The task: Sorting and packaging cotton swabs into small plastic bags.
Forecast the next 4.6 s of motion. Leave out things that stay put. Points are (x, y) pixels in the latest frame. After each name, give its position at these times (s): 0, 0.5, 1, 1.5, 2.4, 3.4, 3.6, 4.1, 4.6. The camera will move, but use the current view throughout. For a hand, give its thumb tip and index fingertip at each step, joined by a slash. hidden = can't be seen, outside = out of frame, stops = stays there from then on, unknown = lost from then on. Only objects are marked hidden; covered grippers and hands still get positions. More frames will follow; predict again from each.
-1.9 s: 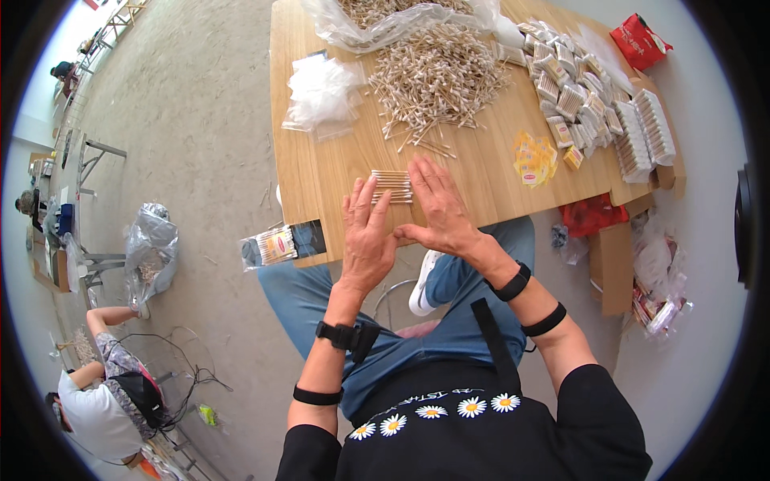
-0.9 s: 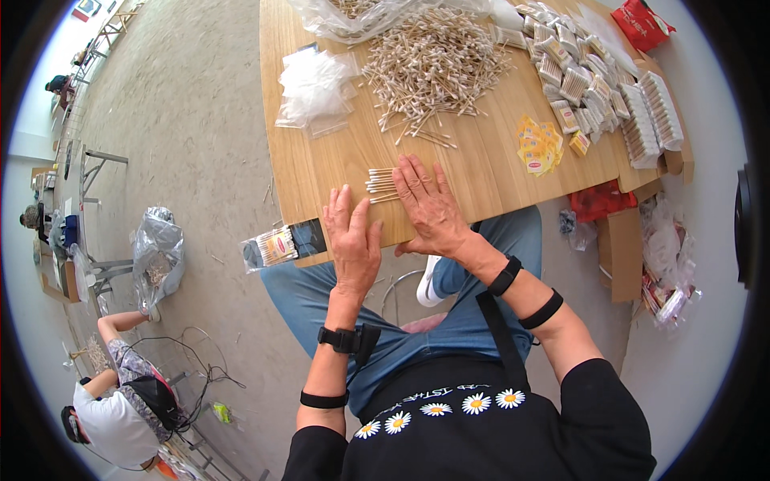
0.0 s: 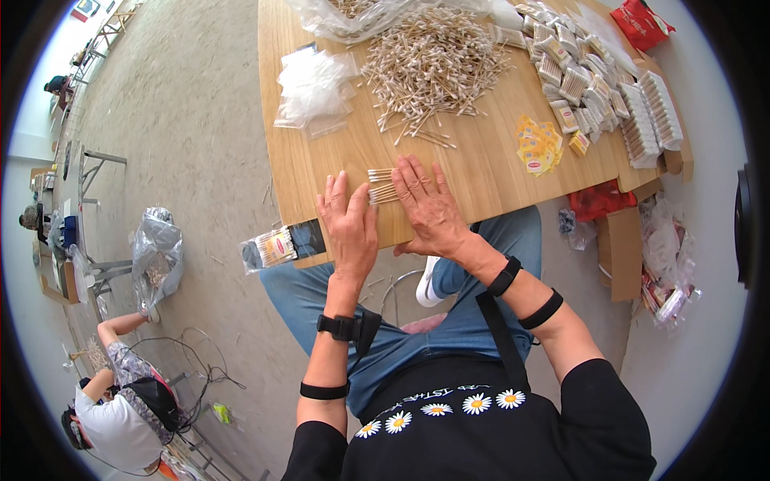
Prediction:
left hand: (371, 207)/(367, 187) (374, 199)/(369, 177) (407, 226)/(383, 183) (432, 226)/(391, 175) (433, 226)/(394, 175) (433, 226)/(396, 177) (431, 226)/(393, 178) (427, 226)/(391, 178) (422, 227)/(387, 177)

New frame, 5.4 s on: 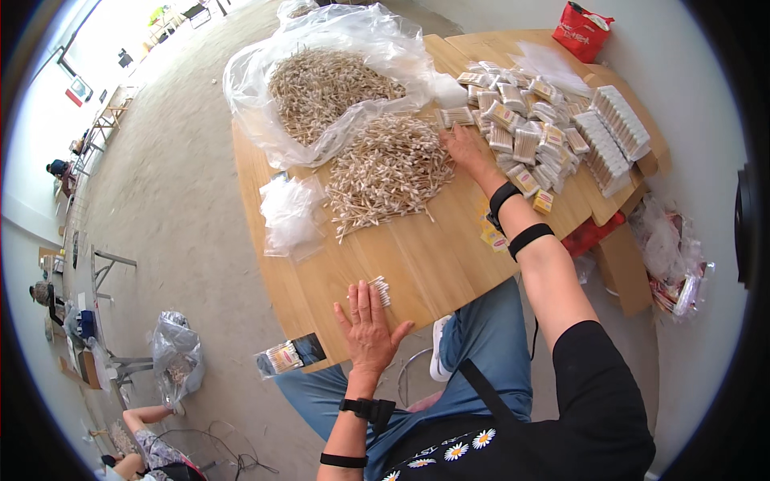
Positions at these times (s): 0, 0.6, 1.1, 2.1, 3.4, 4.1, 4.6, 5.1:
left hand: (413, 324)/(371, 287) (410, 315)/(370, 282) (409, 324)/(372, 284) (379, 335)/(344, 292) (382, 352)/(357, 323) (382, 345)/(355, 319) (371, 337)/(351, 315) (366, 338)/(353, 318)
right hand: (438, 132)/(449, 128) (412, 256)/(422, 225) (405, 333)/(374, 277) (387, 332)/(362, 289) (383, 324)/(363, 287) (380, 329)/(362, 287) (379, 323)/(363, 288) (380, 320)/(363, 288)

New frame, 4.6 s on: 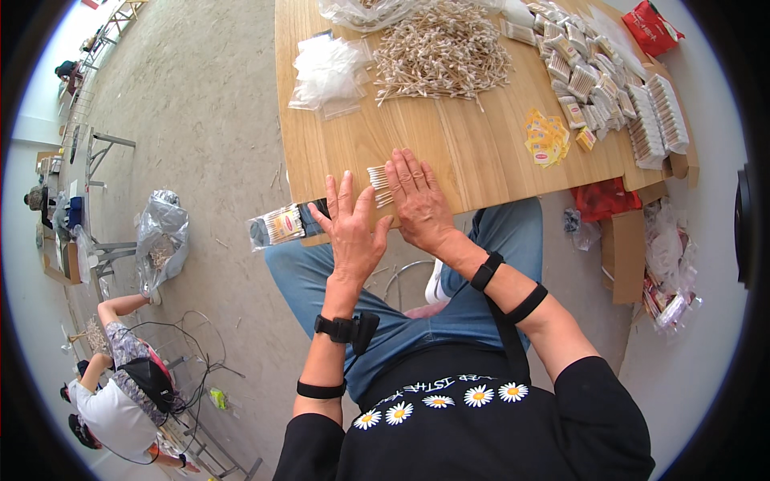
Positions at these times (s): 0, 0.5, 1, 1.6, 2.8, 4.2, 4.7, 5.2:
left hand: (386, 221)/(372, 191) (381, 221)/(373, 194) (377, 211)/(372, 190) (374, 205)/(371, 184) (393, 238)/(367, 184) (389, 216)/(377, 171) (386, 218)/(367, 179) (390, 217)/(376, 177)

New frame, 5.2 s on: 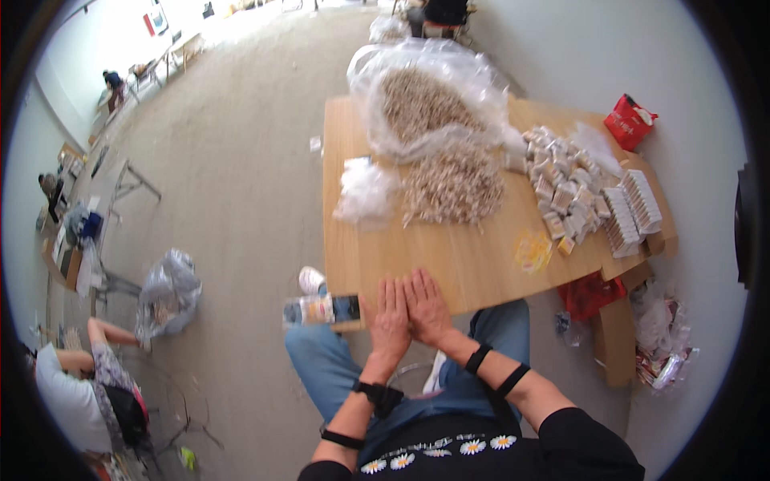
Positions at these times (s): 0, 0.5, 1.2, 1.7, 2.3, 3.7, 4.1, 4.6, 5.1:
row of wooden cotton swabs: (403, 296) (399, 296) (355, 306) (342, 305) (352, 302) hidden hidden (330, 308) hidden
left hand: (404, 316)/(398, 281) (329, 322)/(335, 325) (309, 298)/(316, 296) (309, 298)/(316, 298) (308, 296)/(314, 298) (301, 298)/(307, 299) (299, 299)/(306, 301) (299, 299)/(305, 301) (292, 311)/(301, 314)
right hand: (408, 315)/(409, 279) (399, 332)/(399, 278) (359, 335)/(356, 286) (338, 320)/(348, 285) (352, 335)/(361, 284) unknown

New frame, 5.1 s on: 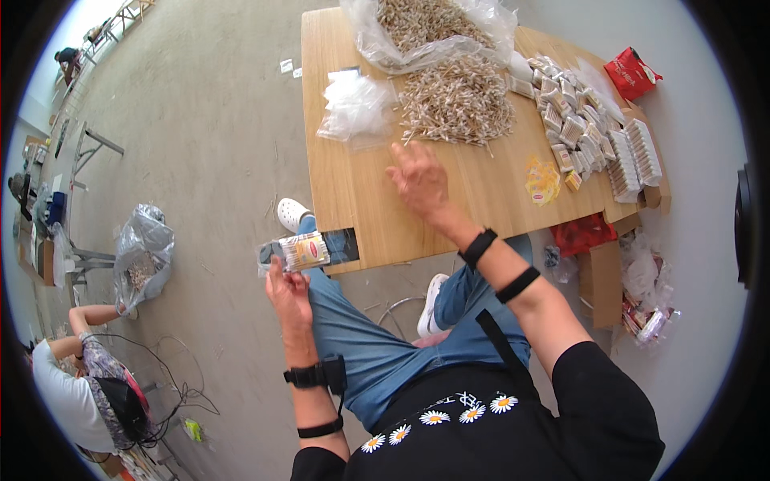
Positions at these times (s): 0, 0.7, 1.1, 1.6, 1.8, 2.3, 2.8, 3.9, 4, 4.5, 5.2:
small bunch of wooden cotton swabs: hidden hidden hidden hidden (421, 197) (412, 215) (411, 218) (413, 216) (413, 216) hidden hidden
left hand: (272, 259)/(282, 260) (382, 252)/(372, 228) (407, 238)/(400, 208) (421, 227)/(414, 195) (423, 237)/(415, 202) (423, 249)/(415, 213) (421, 251)/(414, 216) (436, 259)/(418, 211) (438, 261)/(419, 210) unknown
right hand: (385, 180)/(392, 152) (436, 176)/(434, 158) (403, 135)/(402, 116) (457, 191)/(461, 182) (440, 202)/(438, 197) (440, 195)/(436, 185) (435, 192)/(431, 186) (430, 210)/(434, 209) (431, 208)/(435, 207) (439, 182)/(440, 181) (428, 187)/(431, 187)

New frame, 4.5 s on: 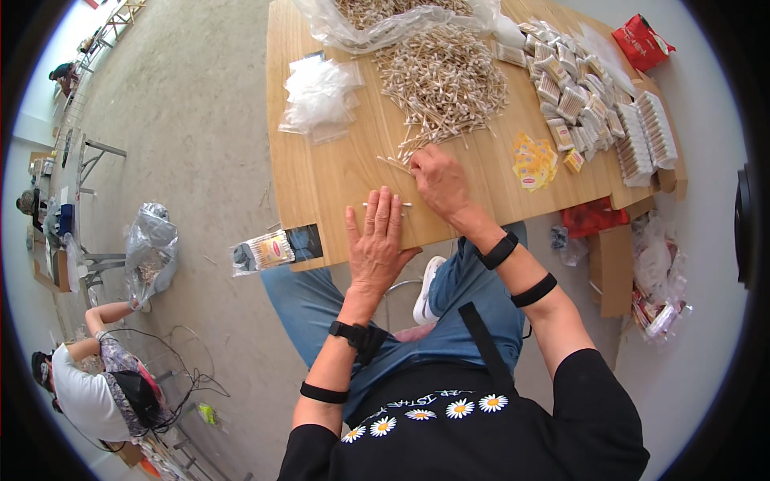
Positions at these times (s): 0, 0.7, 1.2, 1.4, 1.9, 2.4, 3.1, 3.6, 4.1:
right hand: (415, 168)/(417, 167) (404, 173)/(406, 173) (403, 164)/(416, 158) (417, 151)/(422, 148) (414, 164)/(409, 166) (421, 142)/(422, 143) (408, 182)/(405, 183) (400, 166)/(399, 164) (417, 180)/(421, 178)

